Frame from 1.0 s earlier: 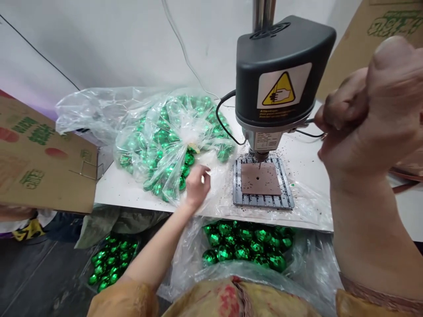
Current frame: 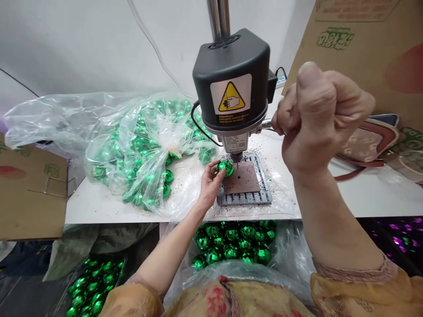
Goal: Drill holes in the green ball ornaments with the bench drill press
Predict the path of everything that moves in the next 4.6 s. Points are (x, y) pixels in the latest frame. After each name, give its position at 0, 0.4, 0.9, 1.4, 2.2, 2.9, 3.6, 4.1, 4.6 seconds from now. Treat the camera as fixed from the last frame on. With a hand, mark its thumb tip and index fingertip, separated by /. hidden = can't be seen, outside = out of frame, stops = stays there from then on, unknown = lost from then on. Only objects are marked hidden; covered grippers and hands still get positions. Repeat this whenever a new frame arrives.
drill press feed lever: (272, 126) (274, 124) (273, 125) (272, 129) (271, 131) (271, 130) (275, 132) (277, 126) (262, 135)
green faceted ball ornament: (226, 168) (235, 171) (240, 173) (240, 173) (240, 173) (239, 172) hidden hidden hidden
left hand: (226, 168)/(220, 162) (237, 173)/(230, 164) (245, 177)/(237, 164) (247, 178)/(237, 165) (246, 179)/(237, 165) (246, 178)/(237, 165) (271, 271)/(278, 250) (293, 293)/(303, 274) (249, 243)/(259, 245)
right hand: (309, 65)/(294, 124) (307, 66)/(297, 124) (308, 67)/(295, 125) (301, 109)/(304, 150) (292, 145)/(302, 165) (291, 123)/(297, 158) (315, 39)/(309, 102) (297, 46)/(304, 107) (285, 92)/(298, 131)

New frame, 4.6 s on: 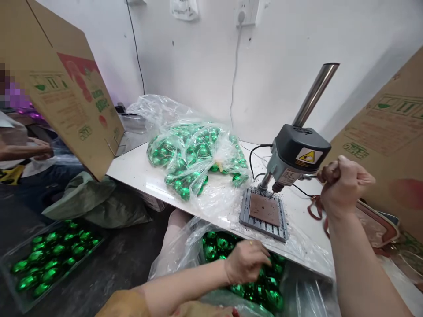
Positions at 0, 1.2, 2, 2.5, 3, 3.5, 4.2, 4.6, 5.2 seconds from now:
green faceted ball ornament: hidden (224, 176) (246, 191) (257, 193) (261, 194) (265, 196) (269, 202) stops
left hand: (260, 264)/(269, 270) (230, 179)/(228, 172) (245, 184)/(244, 182) (258, 188)/(254, 185) (265, 196)/(258, 188) (268, 200)/(263, 190) (271, 210)/(268, 195) stops
right hand: (337, 161)/(338, 180) (337, 160)/(341, 181) (346, 157)/(342, 178) (348, 156)/(340, 178) (350, 157)/(339, 180) (348, 157)/(339, 180) (349, 157)/(339, 180) (347, 162)/(336, 185) (333, 176)/(332, 198)

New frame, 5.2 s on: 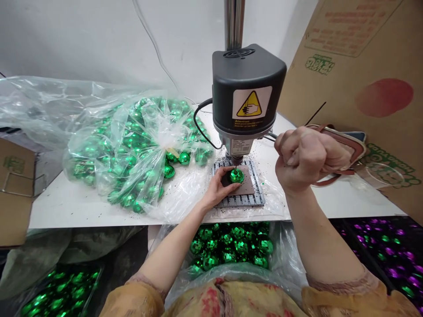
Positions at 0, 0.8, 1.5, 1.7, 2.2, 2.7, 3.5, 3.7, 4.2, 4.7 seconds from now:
drill press feed lever: (275, 138) (275, 140) (280, 138) (278, 136) (277, 133) (276, 132) (280, 133) stops
green faceted ball ornament: (237, 177) (237, 176) (245, 240) hidden hidden hidden hidden hidden hidden hidden
green faceted ball ornament: (184, 158) (184, 158) (184, 158) (184, 158) (184, 158) (181, 158) (223, 169) (227, 169) (232, 171) (235, 175)
left hand: (240, 184)/(234, 169) (240, 183)/(234, 168) (250, 253)/(250, 233) (254, 267)/(264, 252) (187, 161)/(186, 158) (176, 152)/(175, 150) (224, 167)/(216, 162) (229, 169)/(219, 164) (235, 175)/(226, 163) (240, 180)/(232, 168)
right hand: (297, 133)/(300, 163) (284, 157)/(295, 176) (319, 89)/(305, 122) (321, 88)/(306, 124) (312, 85)/(299, 131) (312, 92)/(295, 136) (314, 92)/(299, 136) (318, 90)/(301, 136) (323, 88)/(300, 135) (315, 89)/(303, 136)

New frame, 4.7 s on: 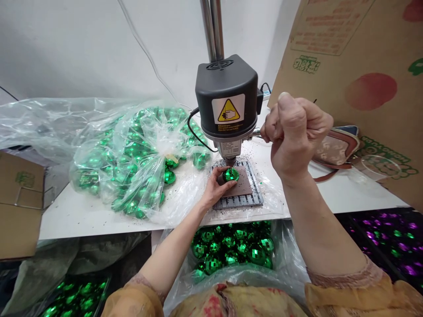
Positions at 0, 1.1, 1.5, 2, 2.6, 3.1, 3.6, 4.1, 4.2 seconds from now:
green faceted ball ornament: (169, 177) (169, 177) (169, 177) (169, 177) (169, 177) (168, 179) (183, 172) (222, 175) (226, 176)
left hand: (237, 181)/(229, 170) (239, 185)/(231, 170) (239, 185)/(231, 170) (239, 184)/(231, 170) (233, 267)/(240, 255) (174, 181)/(177, 175) (172, 165)/(181, 161) (223, 173)/(219, 168) (227, 175)/(222, 168)
right hand: (281, 95)/(282, 136) (278, 131)/(284, 159) (272, 148)/(286, 168) (273, 144)/(283, 168) (281, 98)/(282, 134) (279, 99)/(284, 136) (282, 97)/(286, 143) (284, 100)/(280, 139) (285, 100)/(282, 139)

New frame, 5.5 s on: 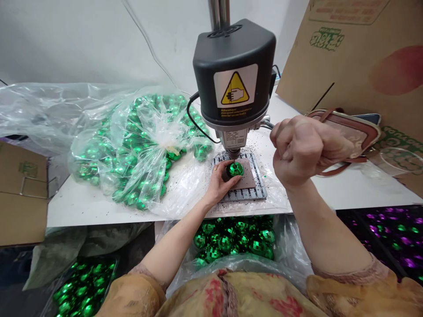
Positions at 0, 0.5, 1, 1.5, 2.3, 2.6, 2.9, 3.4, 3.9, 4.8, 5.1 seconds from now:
green faceted ball ornament: (174, 154) (174, 154) (174, 154) (174, 154) (176, 154) (195, 168) (219, 168) (231, 168) (236, 170) stops
left hand: (240, 176)/(233, 162) (241, 176)/(234, 162) (238, 177)/(228, 165) (248, 260)/(262, 249) (183, 150)/(184, 148) (190, 161)/(197, 153) (222, 168)/(217, 158) (235, 172)/(229, 158) (242, 176)/(235, 160) stops
right hand: (295, 125)/(299, 159) (283, 142)/(297, 163) (308, 69)/(298, 126) (309, 68)/(298, 123) (301, 79)/(292, 130) (306, 78)/(293, 130) (303, 79)/(292, 129) (308, 79)/(295, 131) (307, 77)/(299, 133) (302, 105)/(301, 147) (294, 124)/(303, 155)

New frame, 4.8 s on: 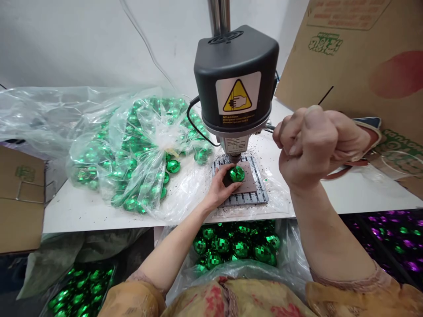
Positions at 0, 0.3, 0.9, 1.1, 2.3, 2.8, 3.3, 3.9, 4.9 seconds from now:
drill press feed lever: (273, 129) (272, 132) (273, 135) (272, 138) (274, 129) (272, 128) (277, 128) (283, 126) (277, 126)
green faceted ball ornament: (173, 166) (173, 166) (173, 166) (173, 166) (173, 166) (176, 163) (225, 181) (231, 173) (236, 174)
left hand: (242, 182)/(235, 165) (242, 182)/(236, 165) (241, 182)/(235, 165) (241, 183)/(235, 165) (238, 252)/(248, 248) (182, 168)/(177, 156) (232, 187)/(225, 172) (235, 179)/(229, 166) (243, 181)/(234, 165)
right hand: (307, 112)/(304, 154) (298, 131)/(307, 161) (282, 151)/(299, 171) (280, 158)/(294, 176) (308, 57)/(301, 114) (309, 62)/(298, 120) (322, 58)/(298, 123) (340, 52)/(300, 122) (318, 54)/(302, 123)

